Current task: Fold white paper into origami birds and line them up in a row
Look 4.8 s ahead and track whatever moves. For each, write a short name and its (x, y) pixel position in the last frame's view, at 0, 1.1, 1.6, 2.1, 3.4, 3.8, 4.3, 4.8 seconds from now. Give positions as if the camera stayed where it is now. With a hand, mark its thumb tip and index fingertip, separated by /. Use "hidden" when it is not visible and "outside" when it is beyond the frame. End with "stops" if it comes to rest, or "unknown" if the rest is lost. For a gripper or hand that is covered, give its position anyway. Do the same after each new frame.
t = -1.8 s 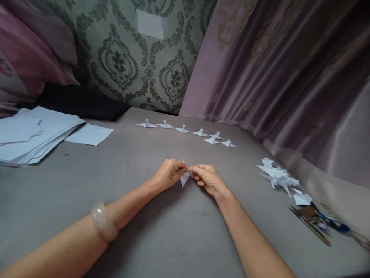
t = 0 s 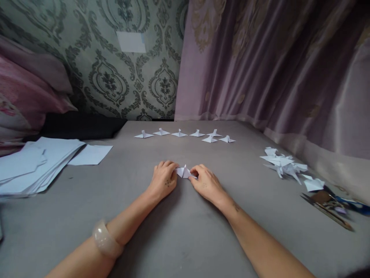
left hand: (174, 171)/(179, 169) (182, 175)/(184, 177) (182, 175)/(183, 178) (184, 176)/(186, 177) (178, 170)/(181, 171) (179, 174)/(179, 171) (179, 171)/(180, 174) (179, 171)/(181, 174)
right hand: (192, 177)/(190, 174) (190, 175)/(188, 174) (185, 171)/(184, 176) (187, 172)/(186, 176) (189, 175)/(193, 178) (189, 171)/(185, 171) (185, 173)/(180, 168) (185, 175)/(180, 170)

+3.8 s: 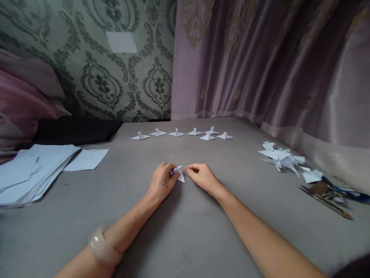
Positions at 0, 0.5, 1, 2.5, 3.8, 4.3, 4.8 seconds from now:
white origami bird: (180, 174) (179, 174) (180, 175) (191, 138) (189, 138) stops
left hand: (178, 173)/(177, 171) (177, 171)/(178, 174) (177, 171)/(180, 174) (192, 137)/(188, 137) (188, 137)/(185, 139) (186, 142)/(179, 139) (149, 161)/(151, 159)
right hand: (187, 170)/(183, 170) (184, 173)/(178, 168) (183, 174)/(178, 170) (205, 171)/(198, 170) (203, 173)/(197, 171) stops

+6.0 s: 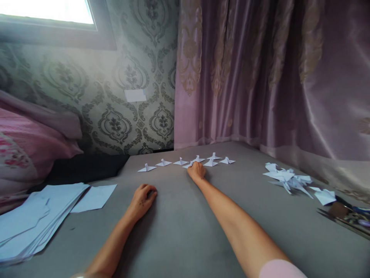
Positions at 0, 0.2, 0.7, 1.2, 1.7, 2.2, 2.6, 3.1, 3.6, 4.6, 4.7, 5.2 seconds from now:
small white paper square: (94, 198) (94, 198) (94, 198) (94, 198) (94, 198) (94, 198) (97, 194) (97, 194) (83, 185) (194, 206) (194, 204) (188, 198)
left hand: (156, 192)/(157, 191) (157, 192)/(157, 191) (156, 192)/(157, 191) (151, 192)/(150, 188) (131, 195)/(133, 189) (110, 201)/(100, 205) (105, 199)/(100, 206) (100, 197)/(97, 201) (82, 190)/(87, 188) (192, 203)/(192, 200) (191, 202)/(192, 201) (185, 197)/(185, 199)
right hand: (192, 167)/(192, 167) (193, 167)/(193, 167) (192, 170)/(193, 169) (194, 213)/(191, 203) (195, 210)/(190, 202) (196, 210)/(190, 202) unknown

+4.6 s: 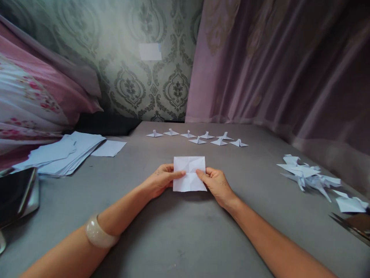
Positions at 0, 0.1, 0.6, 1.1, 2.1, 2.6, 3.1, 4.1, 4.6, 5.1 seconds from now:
small white paper square: (189, 174) (189, 172) (185, 166) (184, 166) (181, 172) (182, 172) (184, 173) (187, 179) (187, 173) (187, 174)
left hand: (187, 171)/(189, 169) (187, 170)/(189, 170) (182, 164)/(183, 166) (182, 165)/(182, 165) (189, 181)/(193, 180) (193, 185)/(199, 178) (197, 192)/(197, 178) (179, 190)/(180, 188) (178, 174)/(173, 183) (175, 177)/(183, 173)
right hand: (196, 170)/(195, 175) (197, 168)/(198, 178) (205, 163)/(203, 163) (195, 175)/(195, 171) (197, 176)/(194, 173) (203, 175)/(201, 177) (205, 172)/(203, 172) (199, 191)/(196, 191) (200, 176)/(202, 185) (200, 176)/(200, 177)

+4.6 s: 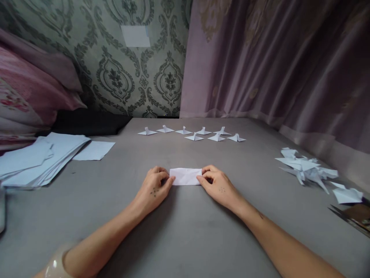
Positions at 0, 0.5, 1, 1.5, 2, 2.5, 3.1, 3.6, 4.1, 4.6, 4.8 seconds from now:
left hand: (175, 177)/(170, 186) (172, 180)/(181, 174) (169, 196)/(179, 192) (180, 188)/(178, 187) (180, 179)/(180, 167) (184, 175)/(181, 176) (185, 177)/(183, 177) (172, 183)/(183, 183) (181, 183)/(179, 188) (180, 182)/(175, 185) (183, 187)/(183, 188)
right hand: (199, 177)/(202, 187) (199, 177)/(198, 178) (206, 191)/(193, 189) (204, 186)/(202, 189) (196, 180)/(196, 164) (195, 178)/(197, 161) (194, 175)/(192, 175) (198, 182)/(190, 184) (193, 184)/(195, 192) (193, 182)/(197, 188) (192, 183)/(193, 185)

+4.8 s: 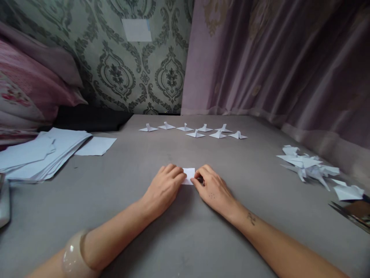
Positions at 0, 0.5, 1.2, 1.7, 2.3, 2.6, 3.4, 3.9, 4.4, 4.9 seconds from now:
left hand: (184, 182)/(185, 184) (199, 204)/(190, 188) (197, 197)/(190, 192) (185, 187)/(183, 188) (182, 179)/(184, 181) (182, 182)/(188, 182) (184, 180)/(184, 181) (181, 177)/(180, 181) (180, 177)/(177, 181) (182, 174)/(177, 181)
right hand: (194, 179)/(195, 181) (202, 184)/(189, 179) (202, 173)/(192, 166) (199, 181)/(193, 186) (204, 180)/(191, 170) (203, 178)/(192, 176) (196, 179)/(191, 179) (194, 176)/(193, 181) (193, 176)/(196, 181) (193, 176)/(197, 180)

